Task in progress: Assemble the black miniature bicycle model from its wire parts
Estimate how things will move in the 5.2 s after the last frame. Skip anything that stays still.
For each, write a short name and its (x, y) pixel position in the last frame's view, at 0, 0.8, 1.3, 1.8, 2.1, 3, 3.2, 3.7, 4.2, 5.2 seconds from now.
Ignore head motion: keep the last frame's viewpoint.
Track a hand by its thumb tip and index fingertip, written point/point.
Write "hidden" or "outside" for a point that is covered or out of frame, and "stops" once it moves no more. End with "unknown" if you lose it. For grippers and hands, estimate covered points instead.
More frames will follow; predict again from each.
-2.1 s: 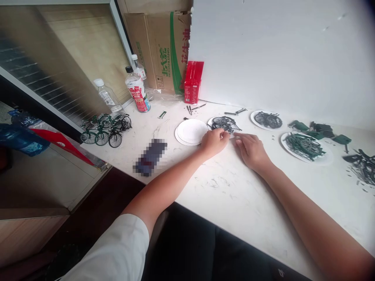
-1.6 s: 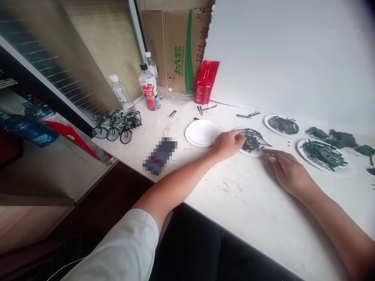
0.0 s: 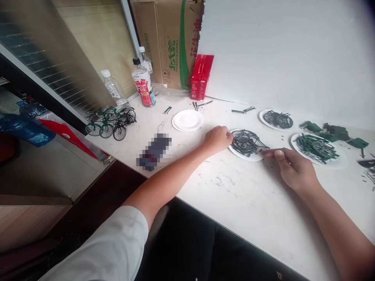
white paper plate: (246, 145) (248, 151) (251, 153) (252, 152) (251, 151) (245, 145) (244, 142) (238, 129) (215, 123) (183, 121)
bunch of black wire bicycle parts: (246, 143) (249, 150) (252, 152) (253, 152) (254, 152) (257, 158) stops
left hand: (230, 134)/(229, 138) (236, 137)/(236, 135) (240, 136)/(239, 136) (241, 135)/(242, 136) (242, 134)/(244, 134) (238, 128)/(240, 128) (236, 127)/(239, 127) (226, 117)/(229, 116) (203, 111)/(207, 109) (203, 125)/(197, 117)
right hand: (275, 151)/(266, 155) (287, 149)/(272, 152) (281, 149)/(269, 153) (282, 148)/(270, 153) (283, 148)/(270, 152) (280, 148)/(269, 152) (279, 148)/(269, 153) (277, 148)/(267, 153) stops

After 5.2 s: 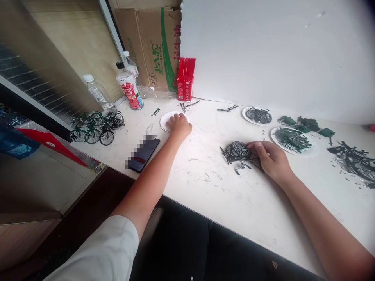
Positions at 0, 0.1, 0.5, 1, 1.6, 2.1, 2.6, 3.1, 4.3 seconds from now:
white paper plate: (171, 122) (171, 122) (177, 122) (201, 117) (231, 127) (229, 126) (221, 119) (178, 115) (173, 118)
left hand: (191, 125)/(185, 117) (192, 121)/(183, 114) (176, 121)/(167, 114) (194, 111)/(193, 105) (220, 125)/(219, 123) (218, 126)/(218, 121) (210, 120)/(208, 111) (174, 116)/(166, 107) (245, 169)/(250, 149)
right hand: (255, 142)/(249, 148) (255, 143)/(249, 148) (255, 143)/(248, 148) (268, 139)/(255, 142) (258, 142)/(251, 127) (260, 141)/(250, 130) (268, 141)/(256, 132) (277, 139)/(260, 139) (284, 138)/(265, 139)

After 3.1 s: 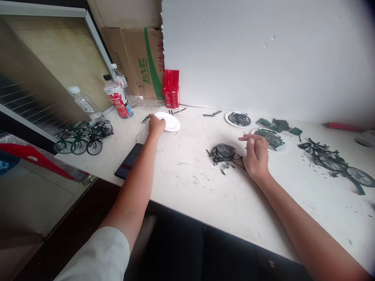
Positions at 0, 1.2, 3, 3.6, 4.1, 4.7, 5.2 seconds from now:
bunch of black wire bicycle parts: (224, 155) (227, 156) (224, 151) (228, 151) (225, 149) stops
left hand: (162, 123)/(154, 115) (230, 169)/(233, 150) (221, 154)/(225, 145) (219, 152)/(224, 145) (216, 150)/(221, 140) (221, 150)/(219, 136) (222, 148)/(219, 144)
right hand: (252, 140)/(239, 141) (257, 138)/(243, 140) (225, 158)/(230, 145) (227, 154)/(227, 147) (231, 152)/(229, 148) (230, 149)/(232, 145) (232, 150)/(233, 145)

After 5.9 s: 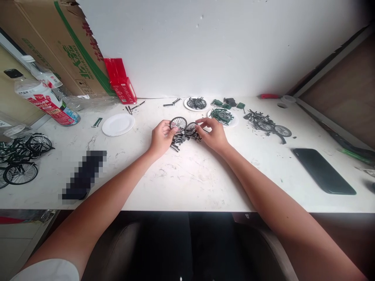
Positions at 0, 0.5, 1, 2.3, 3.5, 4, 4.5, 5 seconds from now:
black miniature spoked wheel: (178, 125) (179, 124) (182, 127) (171, 127) (162, 129) (160, 129) stops
left hand: (179, 128)/(174, 126) (181, 126)/(175, 125) (183, 129)/(178, 128) (169, 123)/(169, 126) (159, 125)/(159, 121) (163, 127)/(165, 124) (185, 136)/(183, 134) (182, 134)/(183, 131)
right hand: (195, 125)/(196, 123) (184, 134)/(187, 135) (190, 133)/(192, 135) (193, 126)/(196, 128) unknown

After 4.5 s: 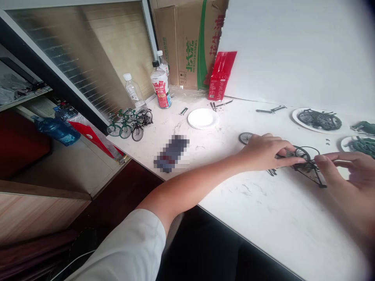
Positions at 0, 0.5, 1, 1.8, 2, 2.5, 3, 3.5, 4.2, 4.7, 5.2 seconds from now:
bunch of black wire bicycle parts: (300, 161) (299, 161) (294, 159) (298, 161) (299, 161) (299, 161) (299, 160) (295, 159) (290, 157) (293, 158) (294, 159)
black miniature spoked wheel: (301, 158) (298, 155) (296, 154) (296, 153) (296, 153) (299, 152) (297, 153) (293, 153) (289, 152) (295, 153) (297, 154)
left hand: (303, 162)/(295, 157) (295, 157)/(295, 153) (295, 152)/(298, 142) (298, 158)/(299, 146) (298, 159)/(298, 147) (297, 161)/(299, 148) (294, 153)/(296, 146) (289, 150)/(291, 143) (287, 152)/(287, 150) stops
right hand: (315, 160)/(321, 158) (312, 159)/(318, 161) (309, 161)/(314, 162) (321, 156)/(320, 162) (324, 156)/(322, 163) (328, 156)/(323, 161) (323, 156)/(322, 163) (325, 157)/(328, 150) (305, 161)/(299, 156) (317, 158)/(313, 157) (317, 160)/(326, 153)

